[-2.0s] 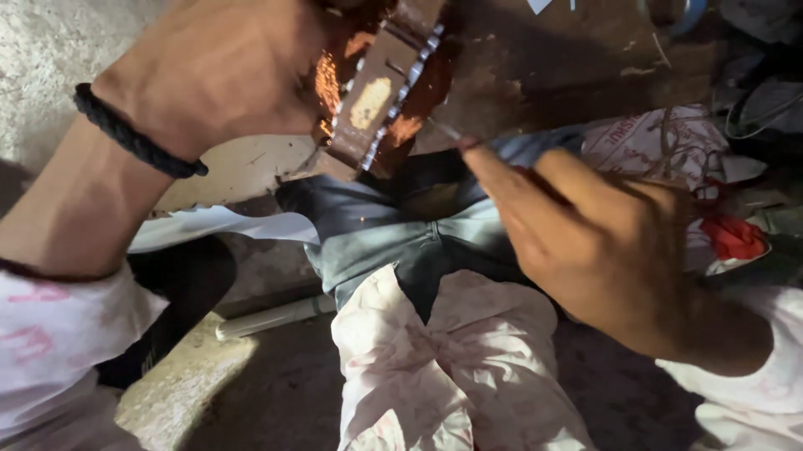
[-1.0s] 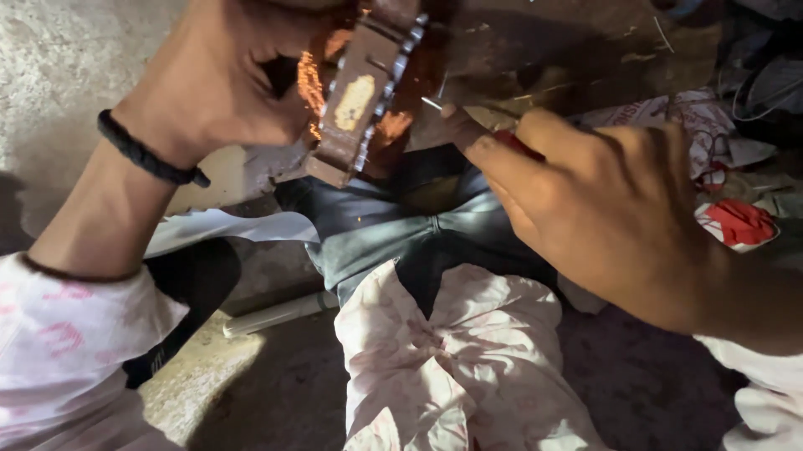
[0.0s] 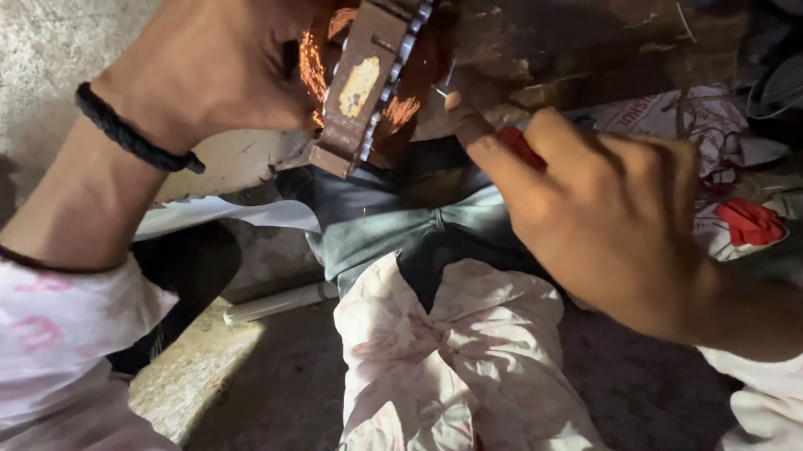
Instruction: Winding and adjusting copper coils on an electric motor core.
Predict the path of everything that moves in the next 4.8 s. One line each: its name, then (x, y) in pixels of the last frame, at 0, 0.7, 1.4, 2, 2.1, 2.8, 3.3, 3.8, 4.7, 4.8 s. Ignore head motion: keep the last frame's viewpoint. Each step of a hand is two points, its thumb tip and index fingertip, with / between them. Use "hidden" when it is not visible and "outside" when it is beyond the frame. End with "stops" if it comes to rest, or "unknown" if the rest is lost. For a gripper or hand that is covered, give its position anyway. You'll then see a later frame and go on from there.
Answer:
motor stator with copper coils: (369, 65) (368, 80) (377, 76) (370, 80) (372, 84) (375, 72) (383, 66) (367, 61) (371, 74) (371, 79)
red-handled screwdriver: (504, 135) (481, 128) (445, 150) (438, 150) (432, 159) (447, 139) (437, 141) (443, 142) (456, 156) (459, 157)
left hand: (319, 95)/(325, 51) (314, 163)/(311, 93) (357, 134)/(353, 60) (341, 133)/(330, 73) (345, 138)/(329, 68) (334, 142)/(323, 96) (371, 170)/(336, 68) (313, 67)/(334, 33) (338, 96)/(337, 55) (330, 117)/(327, 60)
right hand: (508, 148)/(470, 124) (490, 160)/(503, 156) (442, 109)/(429, 95) (427, 107)/(425, 102) (431, 121)/(418, 107) (422, 119)/(436, 123) (424, 116)/(409, 86) (430, 102)/(428, 92) (445, 120)/(438, 97) (439, 112)/(438, 92)

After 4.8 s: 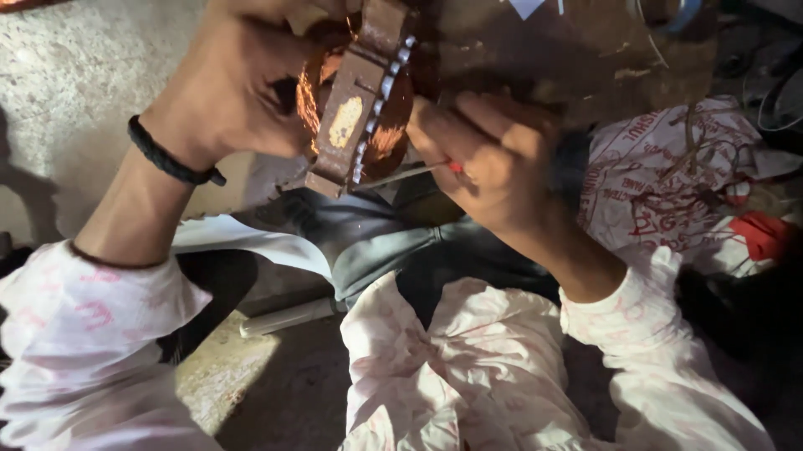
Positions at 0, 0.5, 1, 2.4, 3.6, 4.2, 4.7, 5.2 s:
motor stator with copper coils: (356, 98) (368, 91) (361, 97) (378, 95) (373, 90) (375, 93) (371, 93) (374, 107)
red-handled screwdriver: (437, 167) (440, 163) (460, 159) (433, 172) (445, 161) (441, 165) (459, 4) outside
left hand: (321, 132)/(318, 83) (311, 141)/(304, 107) (341, 147)/(327, 103) (335, 173)/(324, 101) (335, 186)/(325, 111) (341, 180)/(326, 110) (348, 181)/(317, 117) (386, 221)/(332, 99)
right hand: (418, 126)/(415, 108) (433, 138)/(410, 100) (461, 178)/(456, 138) (439, 182)/(425, 152) (450, 159)/(439, 135) (454, 186)/(449, 167) (455, 86)/(465, 78) (407, 140)/(401, 129)

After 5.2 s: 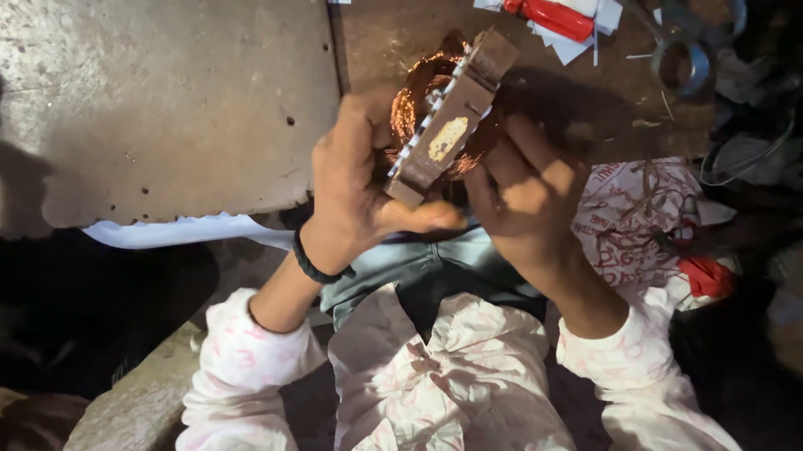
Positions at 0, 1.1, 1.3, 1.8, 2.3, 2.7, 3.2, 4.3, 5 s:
motor stator with copper coils: (452, 118) (448, 93) (443, 97) (448, 95) (452, 105) (446, 101) (438, 103) (446, 99) (437, 100)
red-handled screwdriver: (533, 10) hidden hidden hidden hidden hidden hidden (543, 11) (512, 175)
left hand: (459, 232)/(406, 104) (426, 201)/(389, 35) (421, 184)/(379, 55) (406, 150)/(375, 73) (392, 87)/(404, 81) (398, 97)/(400, 82) (365, 122)/(358, 111) (391, 177)/(391, 95) (378, 182)/(391, 104)
right hand: (474, 154)/(471, 143) (469, 139)/(467, 125) (475, 133)/(474, 114) (479, 129)/(476, 123) (479, 137)/(488, 112) (494, 130)/(500, 117) (487, 133)/(488, 128) (551, 37)/(544, 3) (508, 176)/(509, 159)

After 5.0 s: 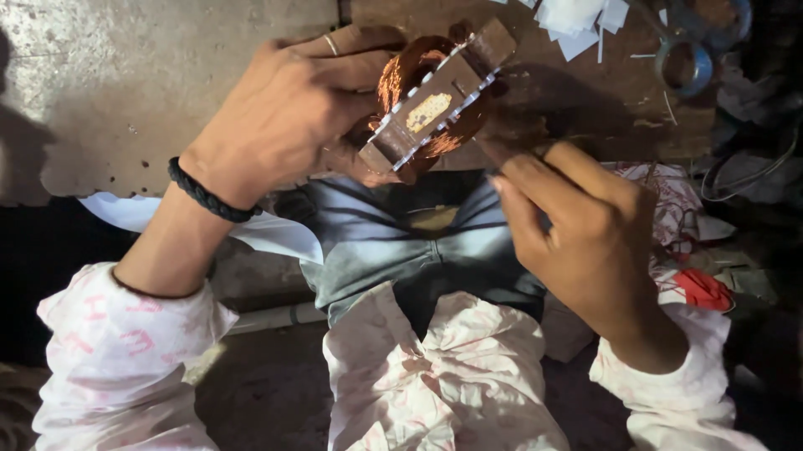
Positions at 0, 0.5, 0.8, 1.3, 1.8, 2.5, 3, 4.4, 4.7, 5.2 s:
motor stator with copper coils: (435, 100) (440, 106) (451, 106) (447, 96) (450, 99) (437, 91) (436, 89) (431, 85) (444, 82) (432, 85)
red-handled screwdriver: (508, 178) (501, 183) (503, 190) (494, 183) (506, 186) outside stops
left hand: (373, 180)/(389, 102) (384, 167)/(384, 112) (404, 171)/(376, 121) (393, 170)/(391, 109) (385, 179)/(388, 126) (415, 202)/(402, 97) (418, 193)/(380, 107) (410, 192)/(392, 102) (412, 190)/(392, 105) (406, 193)/(393, 114)
right hand: (504, 179)/(506, 162) (501, 206)/(490, 185) (519, 203)/(482, 163) (498, 185)/(486, 172) (511, 199)/(492, 175) (482, 130)/(498, 124) (459, 125)/(453, 118) (443, 128)/(460, 13) (436, 130)/outside (471, 117)/(464, 106)

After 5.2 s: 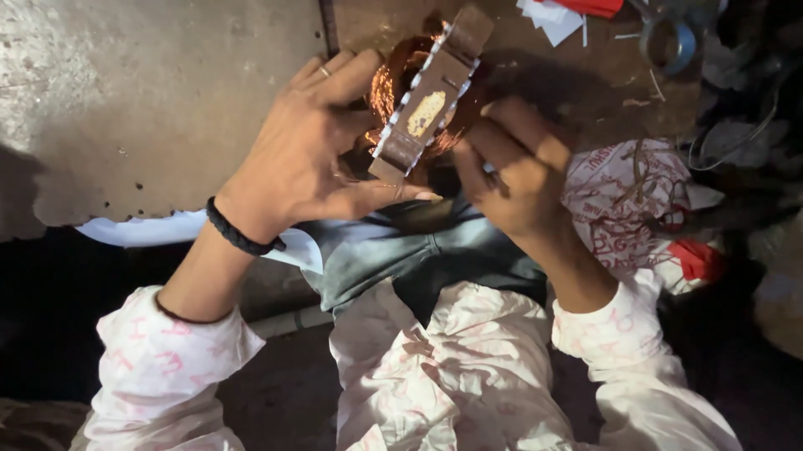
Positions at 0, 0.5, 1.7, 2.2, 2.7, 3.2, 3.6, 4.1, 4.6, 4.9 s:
left hand: (412, 203)/(394, 127) (424, 197)/(388, 119) (419, 201)/(385, 123) (412, 206)/(384, 128) (423, 199)/(393, 113) (420, 185)/(380, 106) (425, 191)/(388, 108) (407, 182)/(386, 111) (409, 182)/(383, 122) (423, 195)/(390, 114)
right hand: (469, 124)/(462, 114) (472, 149)/(466, 139) (437, 140)/(501, 13) (453, 142)/(482, 11) (452, 137)/(478, 25) (458, 134)/(457, 33) (456, 128)/(468, 25) (450, 136)/(477, 37) (437, 121)/(460, 23) (456, 114)/(461, 29)

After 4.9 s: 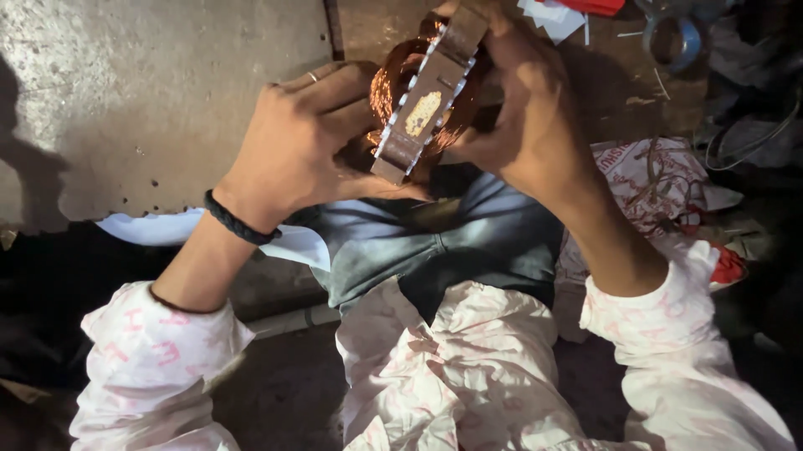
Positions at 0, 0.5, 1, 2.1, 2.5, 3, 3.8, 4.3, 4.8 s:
motor stator with copper coils: (429, 94) (419, 100) (422, 95) (430, 99) (440, 96) (431, 106) (442, 90) (431, 117) (430, 105)
red-handled screwdriver: (580, 4) (580, 4) (580, 4) (580, 4) hidden hidden outside (591, 180) (514, 191)
left hand: (414, 189)/(380, 108) (381, 160)/(375, 111) (406, 184)/(373, 118) (411, 181)/(378, 119) (408, 183)/(378, 120) (408, 181)/(386, 120) (455, 147)/(349, 46) (432, 207)/(307, 31) (339, 106)/(354, 102)
right hand: (444, 107)/(448, 22) (497, 139)/(520, 127) (468, 157)/(459, 140) (465, 138)/(460, 116) (466, 135)/(461, 109) (457, 133)/(462, 112) (592, 22)/outside (622, 197)/(612, 154) (489, 166)/(506, 173)

